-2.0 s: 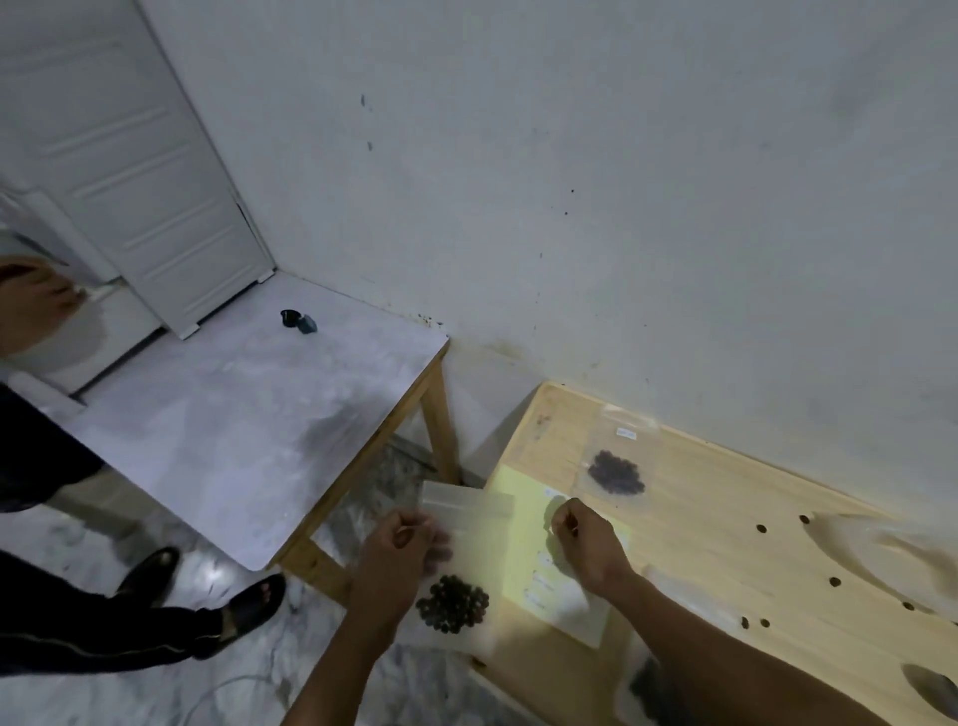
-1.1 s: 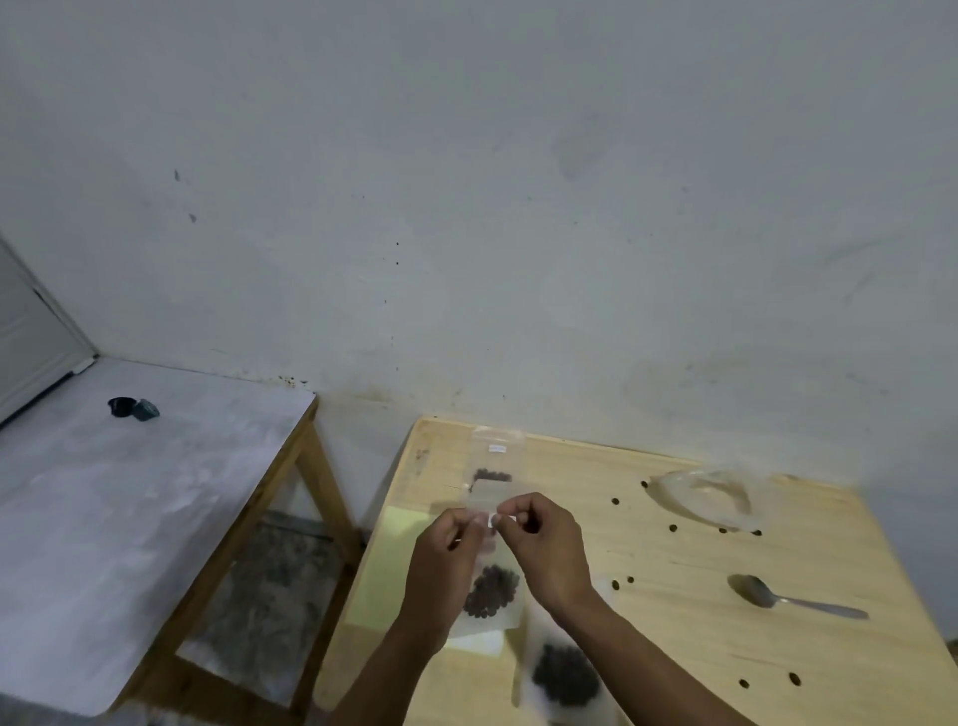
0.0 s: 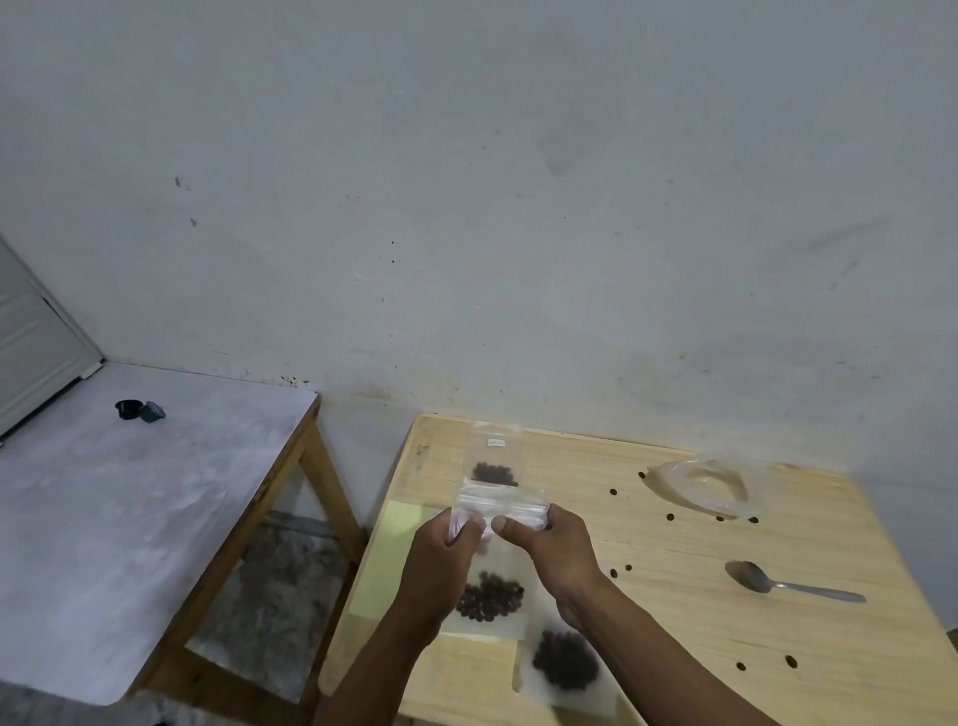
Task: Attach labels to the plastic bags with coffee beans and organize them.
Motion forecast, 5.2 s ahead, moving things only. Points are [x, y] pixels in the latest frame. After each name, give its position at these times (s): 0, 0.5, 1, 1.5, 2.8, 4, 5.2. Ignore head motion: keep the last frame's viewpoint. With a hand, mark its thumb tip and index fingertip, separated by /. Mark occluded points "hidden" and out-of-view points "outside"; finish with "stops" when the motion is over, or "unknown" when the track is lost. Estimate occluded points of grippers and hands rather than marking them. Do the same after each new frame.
clear bag of coffee beans: [494, 563] [480, 523] [504, 482] [495, 468] [495, 457] stops
clear bag of coffee beans: [569, 641] [569, 641] [569, 641] [569, 641] [498, 636] [394, 598] [469, 548]
small white label: [488, 525] [478, 479] [504, 448] [497, 439] stops
left hand: [474, 516]/[487, 534] [460, 475]/[466, 487] [484, 487]/[480, 479] [480, 483]/[465, 473] [487, 560]/[481, 590] [356, 536]/[370, 544] [458, 505]/[454, 491]
right hand: [495, 521]/[500, 513] [510, 539]/[503, 525] [528, 497]/[537, 474] [511, 488]/[514, 468] [545, 565]/[538, 574] [463, 508]/[455, 513] [472, 511]/[476, 506]

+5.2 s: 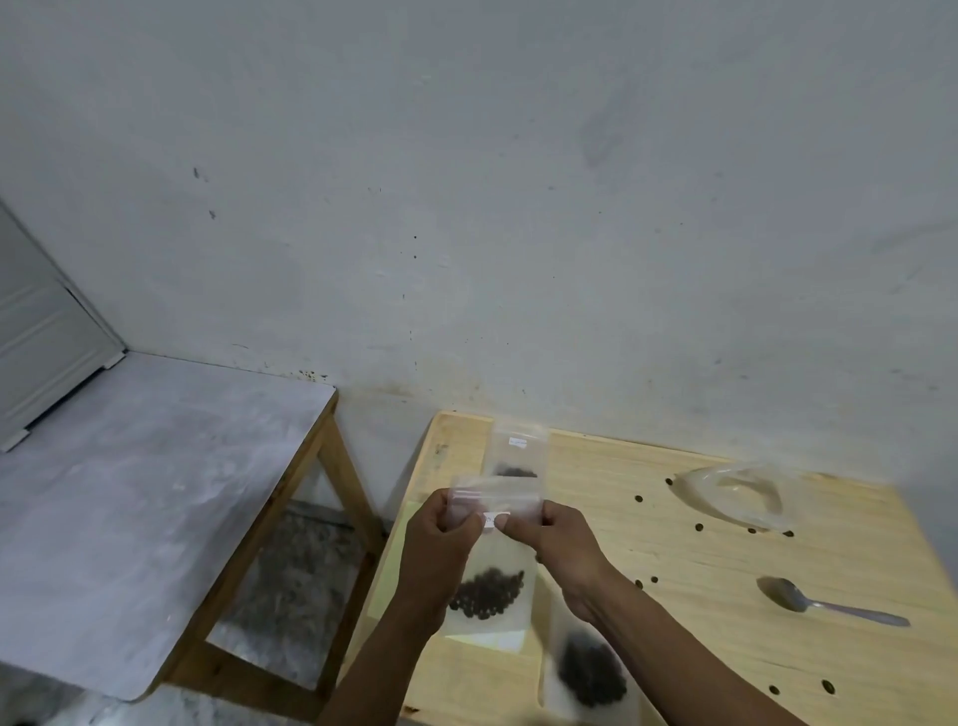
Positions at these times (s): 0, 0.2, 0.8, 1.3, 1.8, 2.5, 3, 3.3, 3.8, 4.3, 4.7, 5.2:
clear bag of coffee beans: [491, 557] [499, 555] [528, 512] [521, 473] [519, 464] stops
clear bag of coffee beans: [588, 650] [588, 650] [588, 650] [588, 650] [588, 650] [588, 651] [540, 641] [462, 637] [342, 654] [388, 622] [453, 577] [477, 571]
small white label: [493, 519] [498, 519] [534, 475] [525, 444] stops
small white label: hidden hidden hidden hidden hidden hidden hidden hidden hidden [455, 553] [460, 536] [476, 536]
left hand: [481, 515]/[477, 500] [489, 510]/[483, 501] [509, 506]/[495, 481] [502, 481]/[488, 452] [501, 480]/[485, 458] [564, 596]/[552, 599] [534, 579]/[526, 599] [441, 582]/[446, 583] [282, 624]/[299, 608] [335, 589]/[350, 582] [417, 536]/[430, 531] [452, 528]/[462, 523]
right hand: [496, 522]/[499, 516] [506, 518]/[505, 517] [555, 522]/[563, 486] [537, 487]/[553, 460] [553, 486]/[562, 457] [631, 600]/[637, 583] [586, 591]/[599, 601] [499, 574]/[513, 591] [463, 599]/[457, 613] [464, 546]/[457, 552] [459, 535]/[470, 527] [481, 528]/[496, 517]

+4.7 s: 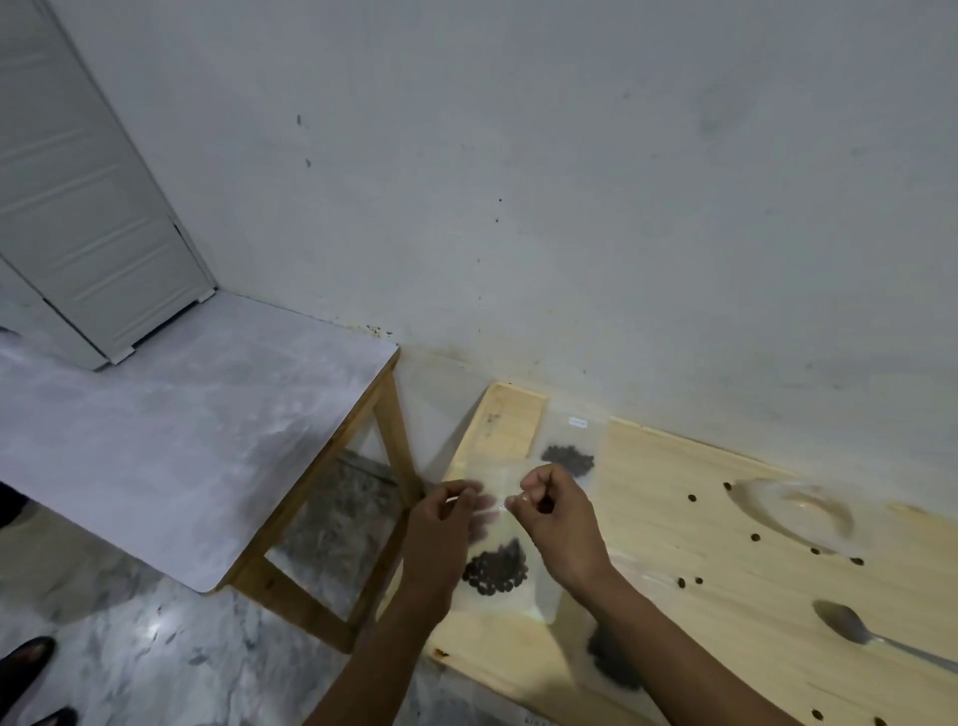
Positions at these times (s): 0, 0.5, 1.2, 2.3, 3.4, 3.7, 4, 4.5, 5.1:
clear bag of coffee beans: [497, 539] [523, 536] [547, 523] [577, 453] [575, 437] stops
clear bag of coffee beans: [623, 633] [623, 633] [623, 633] [623, 633] [623, 633] [631, 618] [603, 582] [453, 536] [416, 550]
small white label: [512, 500] [526, 503] [547, 490] [582, 432] [577, 423] stops
left hand: [469, 493]/[483, 491] [505, 491]/[515, 488] [539, 488]/[532, 475] [555, 461]/[540, 441] [598, 553]/[597, 540] [607, 566]/[602, 540] [580, 543]/[582, 546] [430, 514]/[432, 512] [389, 525]/[392, 525]
right hand: [510, 499]/[522, 493] [532, 496]/[548, 488] [556, 487]/[569, 506] [599, 479]/[601, 448] [666, 593]/[683, 570] [667, 576]/[677, 578] [638, 543]/[649, 557] [517, 566]/[512, 562] [496, 566]/[495, 572]

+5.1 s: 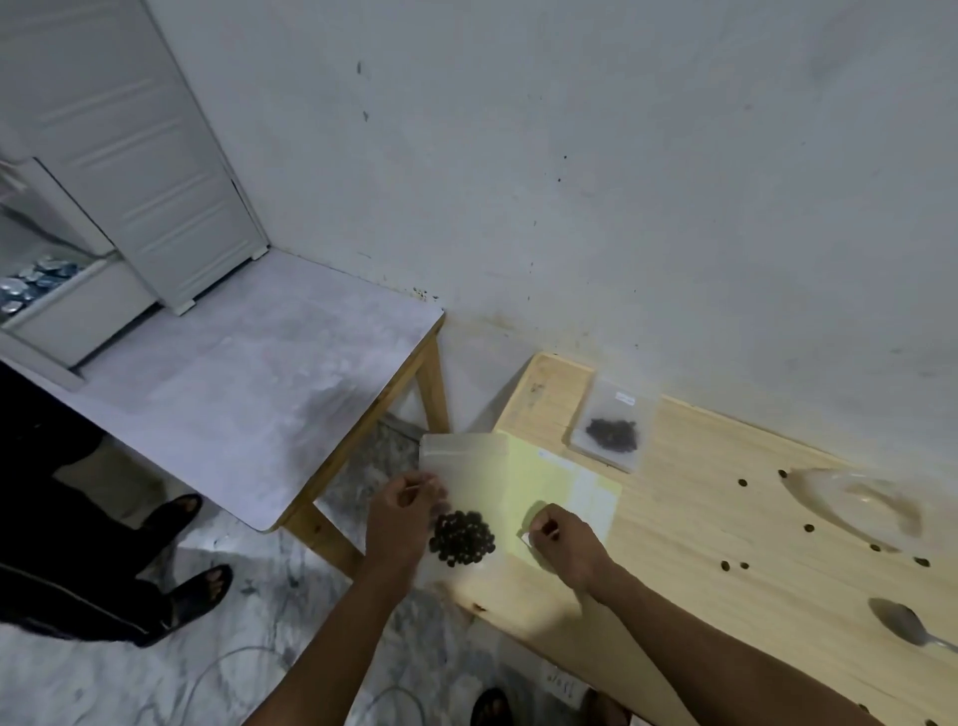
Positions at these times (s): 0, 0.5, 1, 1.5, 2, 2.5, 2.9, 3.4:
clear bag of coffee beans: [461, 509] [552, 473] [588, 467] [591, 465] [599, 460] [609, 477] [618, 486] [619, 434]
small white label: [527, 537] [588, 437] [594, 432] [603, 428] [603, 427] [616, 443] [634, 442] [639, 395]
left hand: [436, 483]/[439, 483] [530, 440]/[534, 441] [573, 436]/[584, 438] [578, 430]/[595, 432] [582, 427]/[601, 431] [603, 435]/[607, 453] [604, 459]/[596, 444] [613, 421]/[594, 398]
right hand: [536, 531]/[535, 537] [583, 440]/[586, 435] [601, 426]/[608, 427] [606, 425]/[629, 408] [606, 421]/[663, 393] [627, 440]/[630, 441] [658, 503]/[663, 476] [634, 460]/[671, 423]

